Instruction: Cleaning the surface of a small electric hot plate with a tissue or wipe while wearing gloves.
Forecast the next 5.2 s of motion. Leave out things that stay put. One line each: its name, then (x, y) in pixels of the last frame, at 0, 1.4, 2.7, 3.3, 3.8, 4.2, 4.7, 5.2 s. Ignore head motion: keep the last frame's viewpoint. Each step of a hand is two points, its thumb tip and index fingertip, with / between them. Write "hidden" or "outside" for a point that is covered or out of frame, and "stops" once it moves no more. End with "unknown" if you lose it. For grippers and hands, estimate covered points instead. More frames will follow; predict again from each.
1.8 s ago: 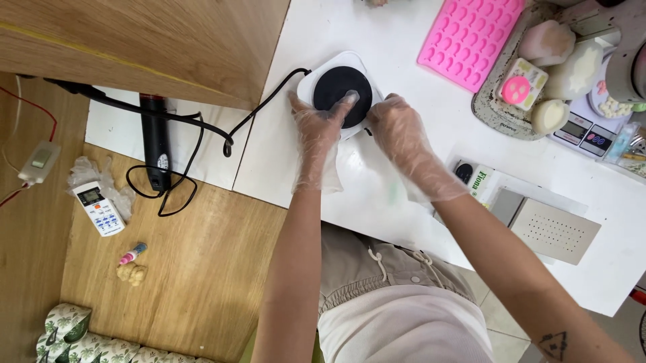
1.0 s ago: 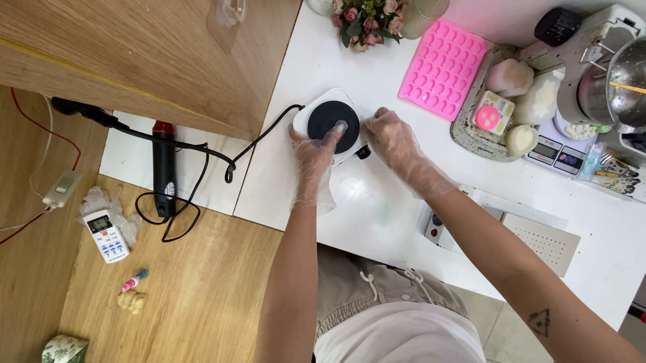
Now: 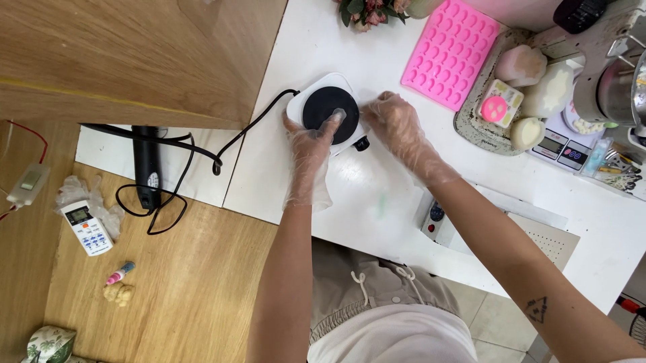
crumpled white tissue: (363, 111) (365, 116) (367, 120) (369, 121) (368, 109) (367, 118) (358, 132) hidden
right hand: (367, 114)/(363, 107) (367, 114)/(368, 110) (373, 115)/(378, 121) (375, 120)/(378, 124) (372, 107)/(377, 115) (371, 123)/(378, 122) (360, 136)/(369, 132) (359, 138)/(364, 134)

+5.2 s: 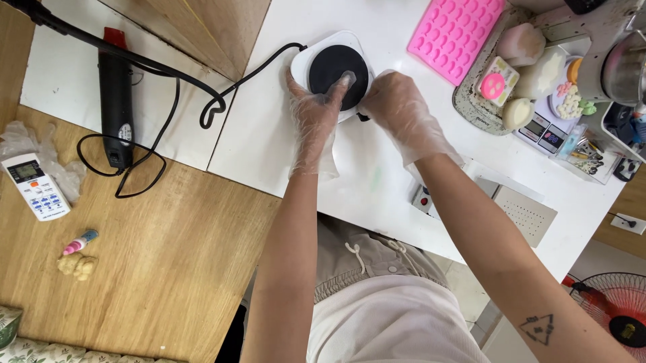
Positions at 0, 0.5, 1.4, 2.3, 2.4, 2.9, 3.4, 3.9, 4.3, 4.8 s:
crumpled white tissue: hidden hidden (367, 103) (437, 128) (444, 137) (468, 172) (449, 171) (429, 171) (404, 164) (392, 84)
left hand: (346, 80)/(282, 66) (349, 80)/(284, 67) (348, 82)/(289, 63) (347, 86)/(280, 72) (350, 91)/(281, 71) (464, 168)/(453, 158) (439, 157)/(434, 148) (438, 185)/(431, 180) (402, 165)/(399, 166) (365, 47)/(353, 18)
right hand: (366, 107)/(371, 103) (373, 100)/(382, 99) (367, 106)/(376, 103) (453, 127)/(436, 119) (462, 140)/(442, 126) (479, 181)/(485, 167) (462, 183)/(452, 172) (419, 191)/(427, 163) (409, 170)/(411, 154) (390, 91)/(397, 90)

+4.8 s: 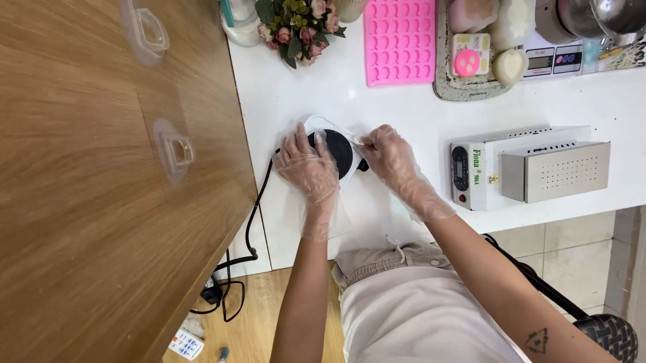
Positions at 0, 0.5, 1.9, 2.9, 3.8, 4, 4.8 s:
crumpled white tissue: (358, 142) (330, 101) (325, 119) (317, 113) (298, 128) (316, 105) (356, 161)
left hand: (318, 137)/(295, 123) (317, 138)/(300, 126) (312, 133)/(297, 124) (309, 133)/(297, 122) (302, 130)/(276, 120) (310, 129)/(283, 119) (333, 128)/(293, 119)
right hand: (360, 149)/(365, 143) (336, 105)/(336, 102) (332, 124)/(332, 117) (326, 117)/(320, 109) (307, 121)/(304, 114) (321, 108)/(322, 103) (363, 166)/(361, 161)

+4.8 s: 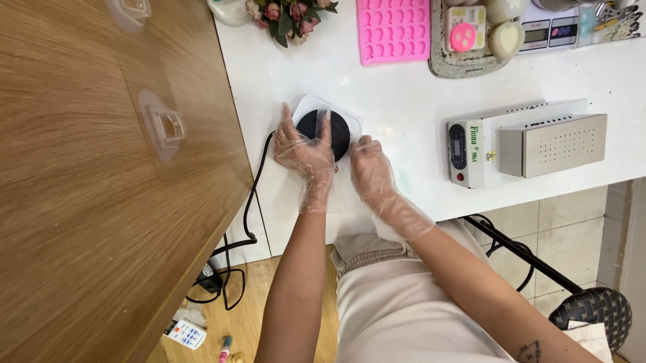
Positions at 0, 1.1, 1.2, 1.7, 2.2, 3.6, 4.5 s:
crumpled white tissue: (352, 147) (342, 168) (355, 149) (335, 175) (335, 176) (357, 158) (380, 93)
left hand: (327, 113)/(284, 104) (325, 118)/(281, 109) (325, 119)/(281, 110) (323, 120)/(283, 113) (322, 124)/(289, 115) (317, 121)/(288, 116) (315, 121)/(287, 115)
right hand: (360, 152)/(357, 147) (344, 176)/(345, 177) (355, 157)/(361, 157) (336, 179)/(337, 178) (341, 176)/(348, 175) (351, 172)/(360, 174) (381, 92)/(377, 86)

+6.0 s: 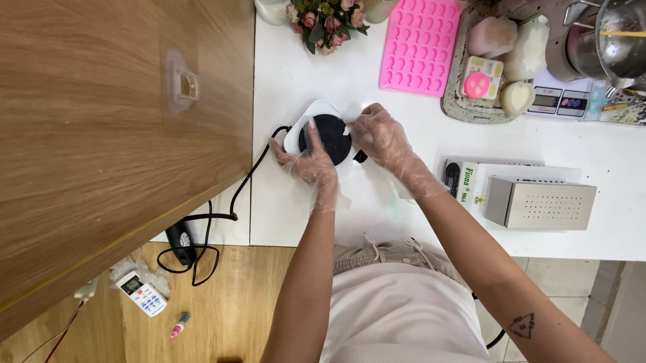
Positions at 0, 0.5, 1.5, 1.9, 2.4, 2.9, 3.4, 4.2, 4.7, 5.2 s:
crumpled white tissue: (349, 125) (348, 126) (349, 126) (323, 104) (330, 97) (336, 98) (325, 91) (323, 89) (342, 100) (354, 101)
left hand: (313, 124)/(268, 142) (311, 126)/(272, 140) (310, 125)/(283, 135) (311, 122)/(282, 133) (318, 121)/(284, 127) stops
right hand: (353, 133)/(348, 121) (352, 125)/(349, 120) (355, 131)/(361, 130) (329, 104)/(333, 98) (338, 107)/(331, 95) (333, 98)/(342, 90) (326, 91)/(334, 91) (327, 92)/(331, 90) (340, 100)/(351, 102) (353, 110)/(351, 96)

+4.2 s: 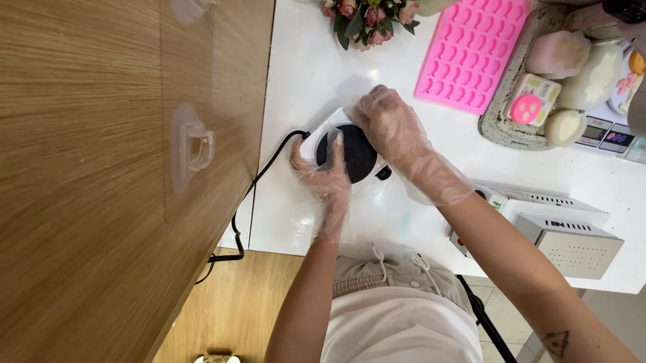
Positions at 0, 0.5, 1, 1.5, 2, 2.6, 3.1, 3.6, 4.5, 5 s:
crumpled white tissue: (353, 112) (372, 124) (386, 127) (378, 126) (357, 118) (364, 123) (352, 116) (353, 113) (339, 122) (329, 123)
left hand: (339, 140)/(298, 138) (339, 140)/(299, 139) (338, 141)/(299, 141) (338, 142)/(299, 140) (338, 141)/(299, 139) (339, 140)/(300, 139) (339, 141)/(300, 140) (339, 140)/(300, 139) (326, 143)/(300, 139) (321, 143)/(299, 138)
right hand: (357, 116)/(362, 114) (370, 124)/(382, 127) (383, 136)/(383, 120) (376, 132)/(384, 108) (359, 120)/(365, 120) (369, 124)/(375, 120) (355, 115)/(360, 113) (355, 115)/(363, 114) (340, 125)/(340, 116) (336, 124)/(336, 123)

